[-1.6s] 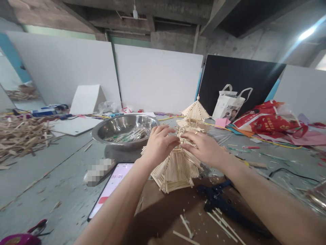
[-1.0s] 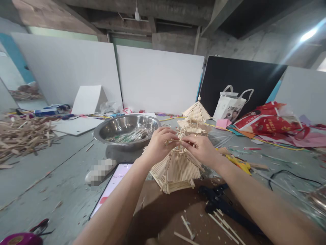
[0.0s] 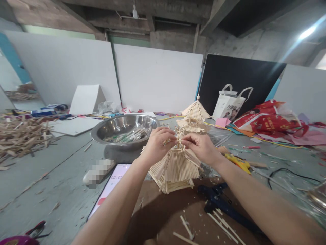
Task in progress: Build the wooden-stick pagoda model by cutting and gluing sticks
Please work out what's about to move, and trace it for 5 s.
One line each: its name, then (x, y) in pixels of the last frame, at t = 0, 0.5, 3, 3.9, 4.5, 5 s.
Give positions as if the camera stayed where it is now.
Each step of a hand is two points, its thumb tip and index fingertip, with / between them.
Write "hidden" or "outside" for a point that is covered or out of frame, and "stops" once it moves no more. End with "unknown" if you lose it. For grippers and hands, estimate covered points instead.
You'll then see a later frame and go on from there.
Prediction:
yellow hot glue gun: (239, 163) (239, 163) (204, 140) (202, 141) (215, 142) (216, 143)
short wooden stick: (179, 140) (179, 139) (161, 123) (163, 125) (166, 129) (168, 130)
left hand: (178, 142)/(177, 141) (178, 142)/(178, 141) (164, 129)/(164, 126) (164, 129)/(165, 129) (169, 130)/(167, 132) (172, 130)/(169, 132)
right hand: (182, 142)/(180, 143) (183, 143)/(180, 137) (203, 150)/(202, 158) (199, 149)/(203, 158) (209, 153)/(206, 158) (211, 156)/(206, 159)

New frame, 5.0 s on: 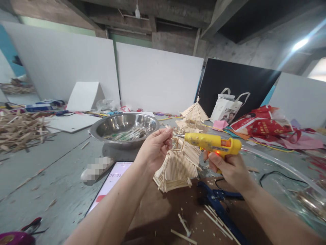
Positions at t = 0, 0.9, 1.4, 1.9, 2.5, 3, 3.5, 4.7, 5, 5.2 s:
yellow hot glue gun: (215, 143) (218, 141) (221, 140) (222, 143) (222, 143) (238, 151) hidden (232, 162) stops
short wooden stick: (170, 129) (170, 130) (176, 133) (178, 135) (179, 134) (172, 137) (168, 136) (178, 135) (177, 138) (174, 139)
left hand: (174, 130)/(171, 131) (175, 130)/(171, 133) (178, 136)/(177, 138) (177, 138)/(177, 138) (177, 138)/(177, 138) (179, 137)/(179, 138) (177, 137)/(177, 139) (180, 136)/(179, 139) (174, 140)/(174, 128) (167, 143)/(170, 129)
right hand: (210, 155)/(205, 159) (212, 154)/(210, 159) (215, 152)/(211, 158) (215, 156)/(213, 160) (216, 156)/(215, 162) (236, 148)/(233, 155) unknown

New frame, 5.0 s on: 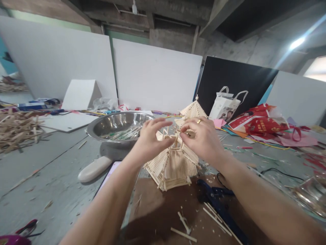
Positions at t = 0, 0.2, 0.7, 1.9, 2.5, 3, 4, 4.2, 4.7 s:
left hand: (174, 138)/(174, 127) (167, 142)/(169, 128) (172, 145)/(174, 134) (174, 140)/(175, 138) (174, 141)/(177, 140) (174, 139)/(176, 139) (176, 138)/(174, 139) (175, 138)/(174, 139) (178, 140)/(179, 140)
right hand: (182, 133)/(182, 134) (181, 137)/(181, 140) (179, 139)/(180, 141) (177, 140)/(178, 138) (179, 139)/(179, 136) (180, 139)/(180, 139) (181, 142)/(182, 139) stops

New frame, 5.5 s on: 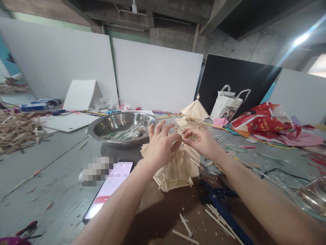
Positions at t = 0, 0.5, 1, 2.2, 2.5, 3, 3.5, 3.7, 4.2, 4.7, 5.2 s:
left hand: (179, 141)/(179, 140) (179, 141)/(181, 136) (179, 140)/(181, 138) (176, 139)/(180, 142) (176, 139)/(180, 141) (176, 139)/(179, 142) (178, 138)/(180, 141) (178, 138)/(180, 141) (177, 139)/(180, 141) (181, 141)/(183, 139) (160, 122)/(161, 130)

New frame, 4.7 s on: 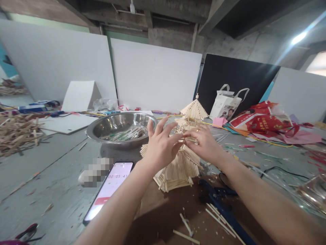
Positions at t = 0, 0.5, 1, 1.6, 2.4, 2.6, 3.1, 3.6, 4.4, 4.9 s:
short wooden stick: (182, 140) (177, 139) (172, 137) (171, 138) (171, 137) (172, 138) (176, 139) (183, 139) stops
left hand: (181, 141)/(182, 139) (159, 123)/(160, 131) (166, 134)/(173, 133) (167, 142)/(175, 139) (167, 141)/(175, 133) (168, 141)/(176, 132) (167, 139)/(176, 125) (180, 141)/(182, 137) (175, 139)/(182, 142) (174, 138)/(181, 141)
right hand: (184, 141)/(182, 138) (182, 140)/(182, 140) (173, 141)/(172, 141) (174, 141)/(172, 141) (174, 141)/(170, 140) (174, 141)/(171, 134) (184, 148)/(180, 125) (187, 142)/(185, 138) (186, 141)/(184, 140) (182, 141)/(180, 138)

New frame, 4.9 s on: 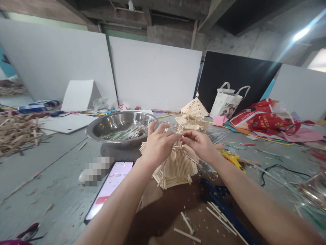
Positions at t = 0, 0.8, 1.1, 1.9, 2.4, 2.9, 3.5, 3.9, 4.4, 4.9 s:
short wooden stick: (182, 137) (181, 137) (181, 137) (173, 136) (172, 137) (172, 137) (188, 131) (201, 154) (209, 154) (200, 146)
left hand: (174, 137)/(181, 140) (175, 137)/(180, 139) (177, 138)/(183, 135) (169, 141)/(173, 134) (170, 140)/(171, 135) (170, 141)/(171, 136) (175, 136)/(179, 128) (202, 160)/(207, 152) (203, 166)/(211, 153) (205, 152)/(203, 156)
right hand: (183, 139)/(181, 137) (182, 140)/(181, 137) (182, 141)/(180, 133) (175, 139)/(173, 135) (174, 140)/(170, 139) (174, 139)/(171, 139) (191, 134)/(188, 133) (206, 156)/(202, 156) (223, 147)/(220, 154) (213, 153)/(210, 154)

